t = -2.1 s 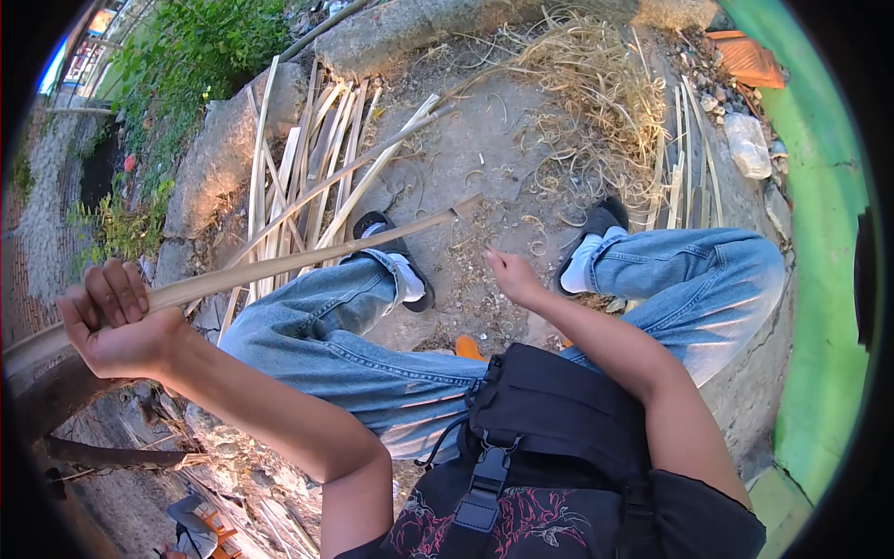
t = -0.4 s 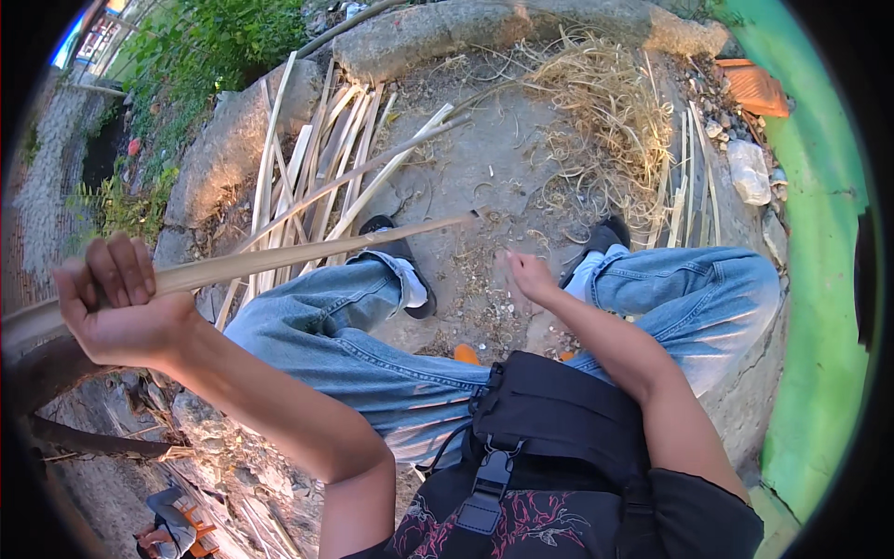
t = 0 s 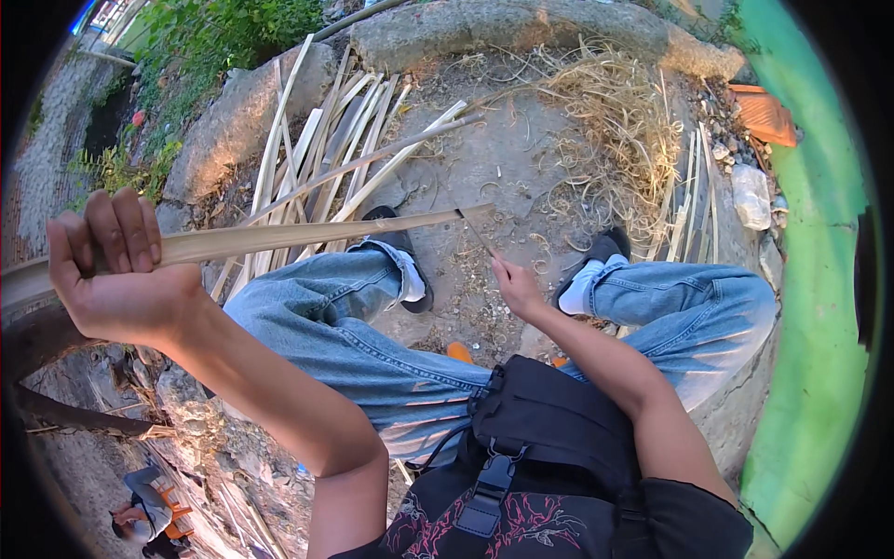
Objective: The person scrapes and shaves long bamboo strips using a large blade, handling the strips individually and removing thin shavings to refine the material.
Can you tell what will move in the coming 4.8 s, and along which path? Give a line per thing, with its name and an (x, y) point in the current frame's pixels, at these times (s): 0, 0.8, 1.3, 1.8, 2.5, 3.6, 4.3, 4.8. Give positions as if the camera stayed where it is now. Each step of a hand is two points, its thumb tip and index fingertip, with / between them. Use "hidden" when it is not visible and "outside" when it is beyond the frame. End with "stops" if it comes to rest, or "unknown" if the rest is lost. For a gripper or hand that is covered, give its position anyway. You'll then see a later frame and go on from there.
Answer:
long bamboo strip: (251, 239) (223, 243) (203, 238) (249, 215) (256, 210) (192, 225) (214, 212) (358, 86)
large knife with wooden handle: (479, 236) (482, 226) (459, 226) (482, 222) (487, 229) (499, 214) (555, 164) (728, 101)
left hand: (57, 209)/(94, 252) (23, 255)/(71, 288) unknown
right hand: (506, 257)/(505, 254) (500, 248)/(498, 248) (491, 249)/(488, 241) (498, 247)/(496, 240) (499, 251)/(498, 245) (526, 235)/(525, 221) (570, 196)/(576, 194) (682, 101)/(691, 112)

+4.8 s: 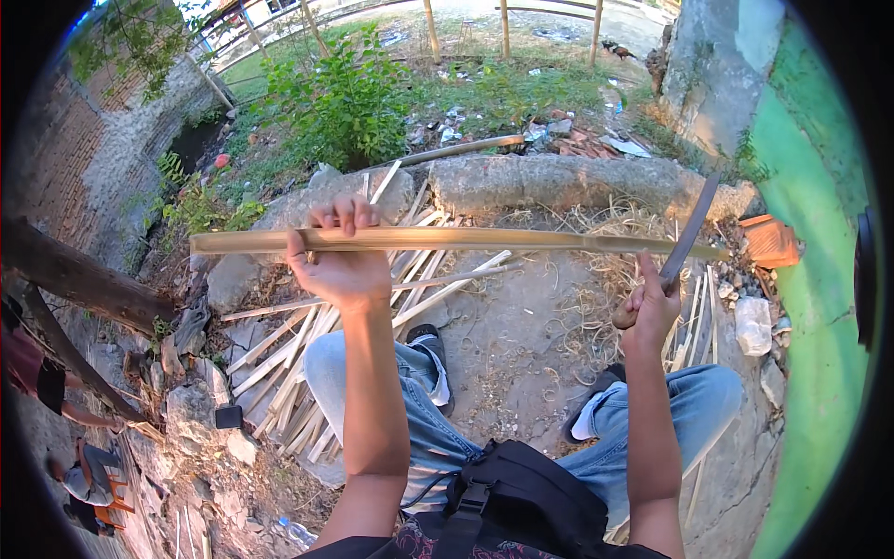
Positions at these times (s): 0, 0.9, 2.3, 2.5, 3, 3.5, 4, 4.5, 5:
long bamboo strip: (454, 239) (449, 218) (491, 224) (451, 220) (355, 249) (346, 253) (369, 269) (444, 293) (454, 295)
large knife with wooden handle: (684, 245) (569, 239) (657, 250) (617, 262) (530, 369) (553, 347) (526, 317) (457, 299) (492, 325)
left hand: (287, 229)/(326, 230) (421, 195)/(466, 222) (509, 214)/(509, 213) (466, 208)/(471, 206) (361, 216)/(379, 223) (380, 227)/(389, 261) (400, 241)/(406, 275) (396, 251)/(403, 287) (405, 250)/(409, 284)
right hand: (648, 252)/(659, 259) (557, 319)/(572, 288) (640, 251)/(634, 259) (603, 274)/(598, 283) (550, 389)/(559, 357) (571, 369)/(578, 351) (543, 345)/(537, 333) (504, 358)/(495, 338) (505, 364)/(500, 344)

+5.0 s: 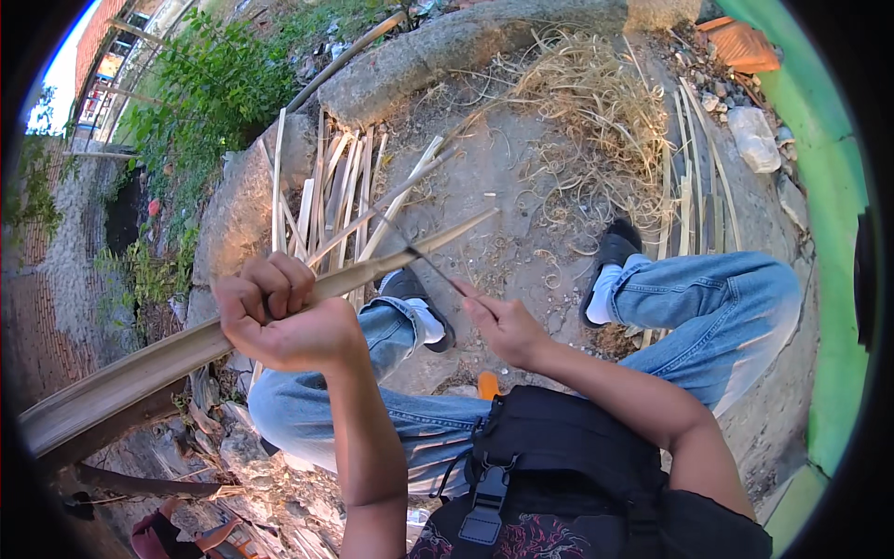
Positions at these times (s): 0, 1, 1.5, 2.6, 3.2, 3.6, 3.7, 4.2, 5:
long bamboo strip: (319, 289) (305, 284) (307, 275) (293, 265) (305, 283) (300, 283) (306, 282) stops
large knife with wooden handle: (426, 260) (487, 243) (481, 244) (354, 248) (334, 265) (345, 261) (325, 268) (355, 265) (385, 244)
left hand: (219, 285)/(256, 313) (212, 278)/(243, 310) (193, 271)/(242, 298) (159, 338)/(234, 286) (172, 355)/(246, 308) (174, 357)/(242, 309) (173, 360)/(243, 311) (168, 359)/(238, 308) (170, 358)/(239, 305)
right hand: (463, 304)/(449, 276) (500, 271)/(496, 255) (496, 264)/(493, 250) (426, 310)/(406, 286) (427, 330)/(408, 289) (423, 333)/(402, 296) (428, 336)/(407, 299) (420, 327)/(405, 292) (430, 306)/(415, 275)

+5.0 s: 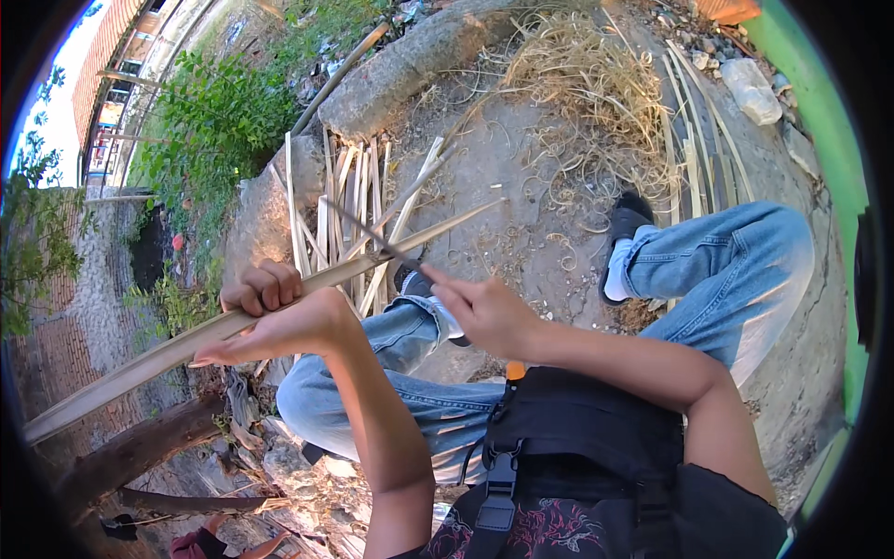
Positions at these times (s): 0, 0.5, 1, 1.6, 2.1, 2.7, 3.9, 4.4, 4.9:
large knife with wooden handle: (384, 243) (342, 268) (360, 258) (347, 266) (383, 241) (329, 270) (347, 265) (356, 251) (363, 247)
right hand: (432, 296)/(418, 269) (421, 322)/(403, 286) (430, 309)/(416, 281) (416, 322)/(395, 289) (433, 301)/(420, 272) (423, 321)/(403, 289) (433, 313)/(418, 283) (440, 300)/(426, 269) (444, 287)/(432, 269)

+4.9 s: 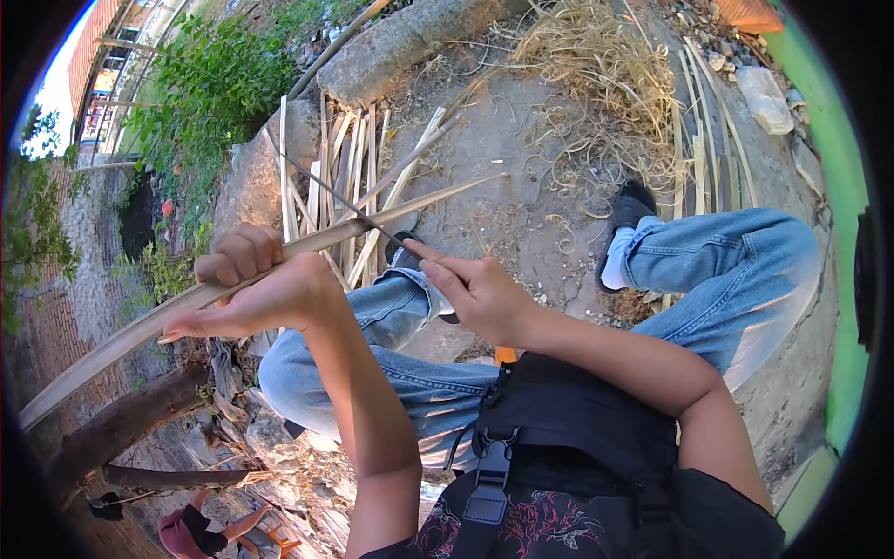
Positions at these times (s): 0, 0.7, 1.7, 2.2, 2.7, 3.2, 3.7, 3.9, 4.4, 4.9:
long bamboo strip: (291, 249) (294, 248) (310, 245) (319, 256) (330, 258) (353, 247) (322, 254) (322, 251) (322, 253) (325, 243)
large knife with wooden handle: (360, 215) (441, 222) (342, 220) (330, 229) (382, 213) (419, 203) (371, 223) (413, 219) (341, 231) (359, 219)
left hand: (168, 338)/(233, 285) (165, 335)/(232, 283) (172, 336)/(250, 283) (177, 336)/(257, 288) (184, 340)/(265, 290) (194, 352)/(281, 282) (185, 361)/(257, 285) (185, 354)/(257, 285) (184, 351)/(257, 280) (181, 339)/(258, 277)
right hand: (444, 262)/(432, 242) (480, 245)/(473, 235) (418, 281)/(400, 249) (430, 284)/(412, 251) (447, 267)/(432, 243) (461, 256)/(444, 231) (444, 276)/(431, 252) (455, 274)/(442, 251) (439, 288)/(422, 258) (439, 275)/(420, 251)

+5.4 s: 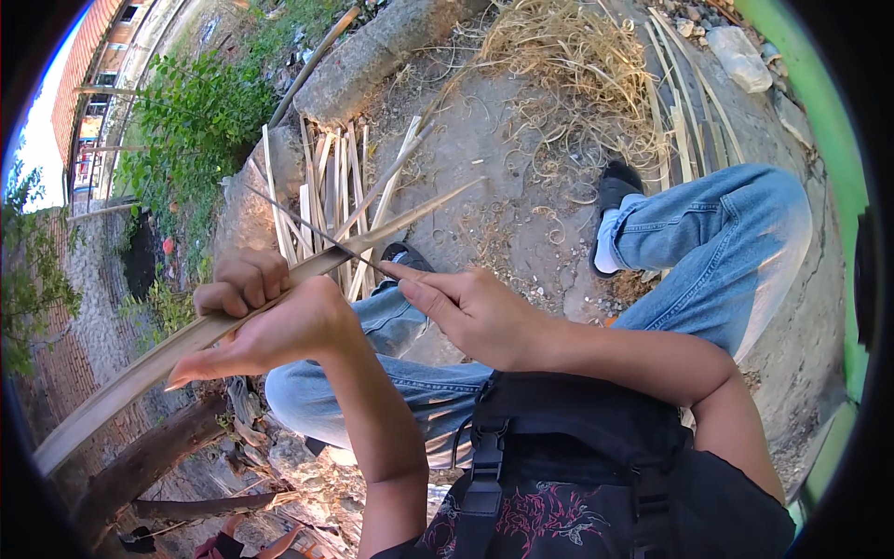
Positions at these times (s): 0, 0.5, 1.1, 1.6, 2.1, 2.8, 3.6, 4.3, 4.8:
long bamboo strip: (296, 274) (290, 266) (294, 269) (287, 260) (287, 270) (278, 274) (268, 284) stops
large knife with wooden handle: (332, 242) (353, 230) (383, 234) (365, 230) (374, 235) (366, 228) (426, 216) (404, 227) (455, 220)
left hand: (173, 387)/(234, 311) (151, 382)/(221, 303) (158, 384)/(225, 309) (148, 387)/(215, 304) (145, 375)/(215, 305) (141, 364)/(206, 311) (143, 359)/(203, 320) (149, 374)/(201, 325) (150, 367)/(197, 321)
right hand: (410, 290)/(393, 266) (416, 275)/(401, 254) (425, 273)/(409, 251) (438, 268)/(423, 257) (423, 262)/(409, 247) (440, 255)/(435, 248) (464, 230)/(468, 242) (454, 249)/(451, 241) (479, 234)/(479, 227)

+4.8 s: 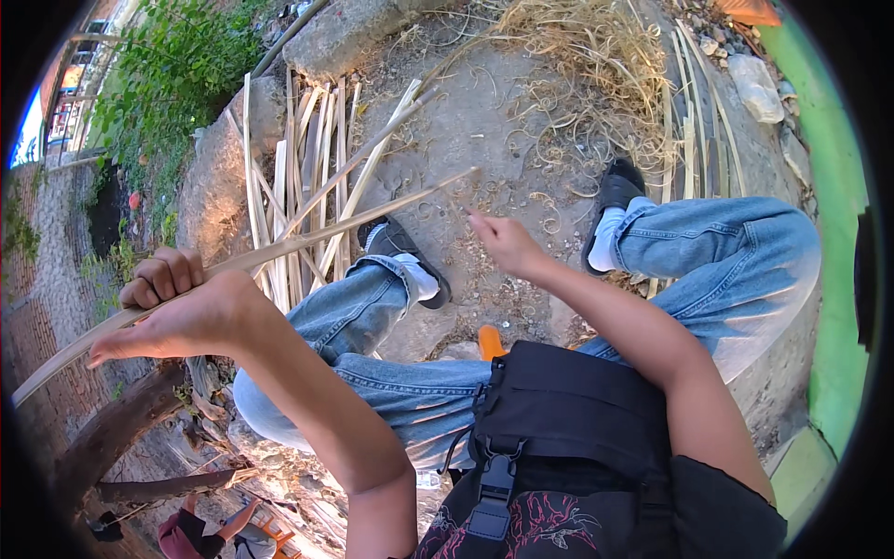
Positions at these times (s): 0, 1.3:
large knife with wooden handle: (450, 198) (419, 202)

